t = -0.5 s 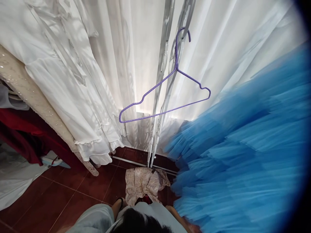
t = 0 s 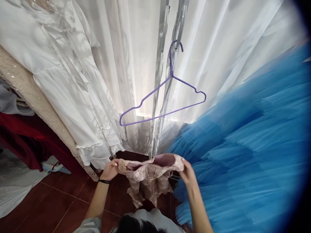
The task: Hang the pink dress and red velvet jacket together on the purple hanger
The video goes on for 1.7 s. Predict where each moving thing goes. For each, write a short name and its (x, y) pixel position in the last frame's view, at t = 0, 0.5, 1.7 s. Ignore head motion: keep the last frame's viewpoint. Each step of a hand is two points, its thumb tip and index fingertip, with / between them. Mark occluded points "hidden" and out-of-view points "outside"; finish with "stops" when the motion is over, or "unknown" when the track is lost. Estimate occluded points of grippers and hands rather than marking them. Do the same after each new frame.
pink brocade dress: (148, 178) (147, 168) (172, 145)
left hand: (123, 165)/(122, 169) (114, 126)/(110, 126) (126, 109)/(125, 112)

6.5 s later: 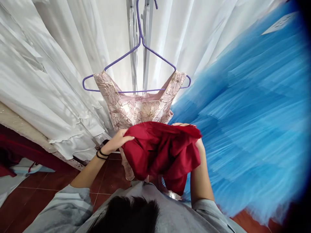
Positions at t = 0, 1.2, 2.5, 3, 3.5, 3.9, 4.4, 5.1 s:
pink brocade dress: (138, 113) (138, 113) (139, 123) (146, 126) stops
red velvet jacket: (163, 150) (129, 134) (190, 134) (155, 110) (119, 86) (113, 88) (88, 100) (107, 75)
left hand: (136, 139)/(135, 138) (79, 119)/(83, 116) (130, 128)/(128, 126) unknown
right hand: (182, 129)/(178, 130) (167, 114)/(162, 111) (222, 105)/(214, 104) unknown

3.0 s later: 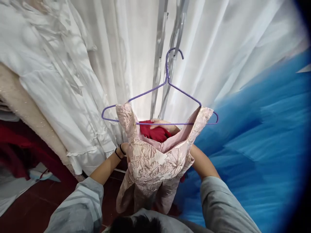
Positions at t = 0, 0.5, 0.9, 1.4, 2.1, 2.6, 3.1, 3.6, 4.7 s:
red velvet jacket: (171, 139) (138, 111) (132, 113) (109, 122) (130, 104) (146, 121) (144, 128) (159, 123) (166, 132)

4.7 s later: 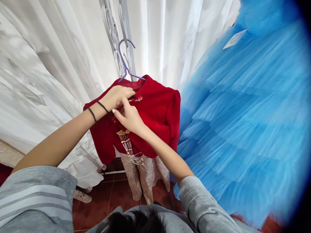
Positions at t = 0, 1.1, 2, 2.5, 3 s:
red velvet jacket: (141, 118) (139, 120) (136, 122) stops
left hand: (134, 98)/(129, 100) (132, 110)/(130, 112) (119, 106)/(123, 92) (116, 82)/(119, 81) (92, 105)/(92, 102)
right hand: (111, 109)/(112, 100) (160, 148)/(163, 153) unknown

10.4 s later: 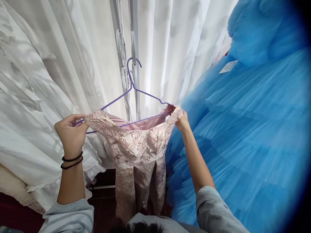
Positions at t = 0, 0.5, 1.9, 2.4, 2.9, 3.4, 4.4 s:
pink brocade dress: (140, 155) (136, 151) (132, 153) stops
red velvet jacket: hidden hidden (138, 231) (136, 207) (150, 186) (124, 182) (127, 209)

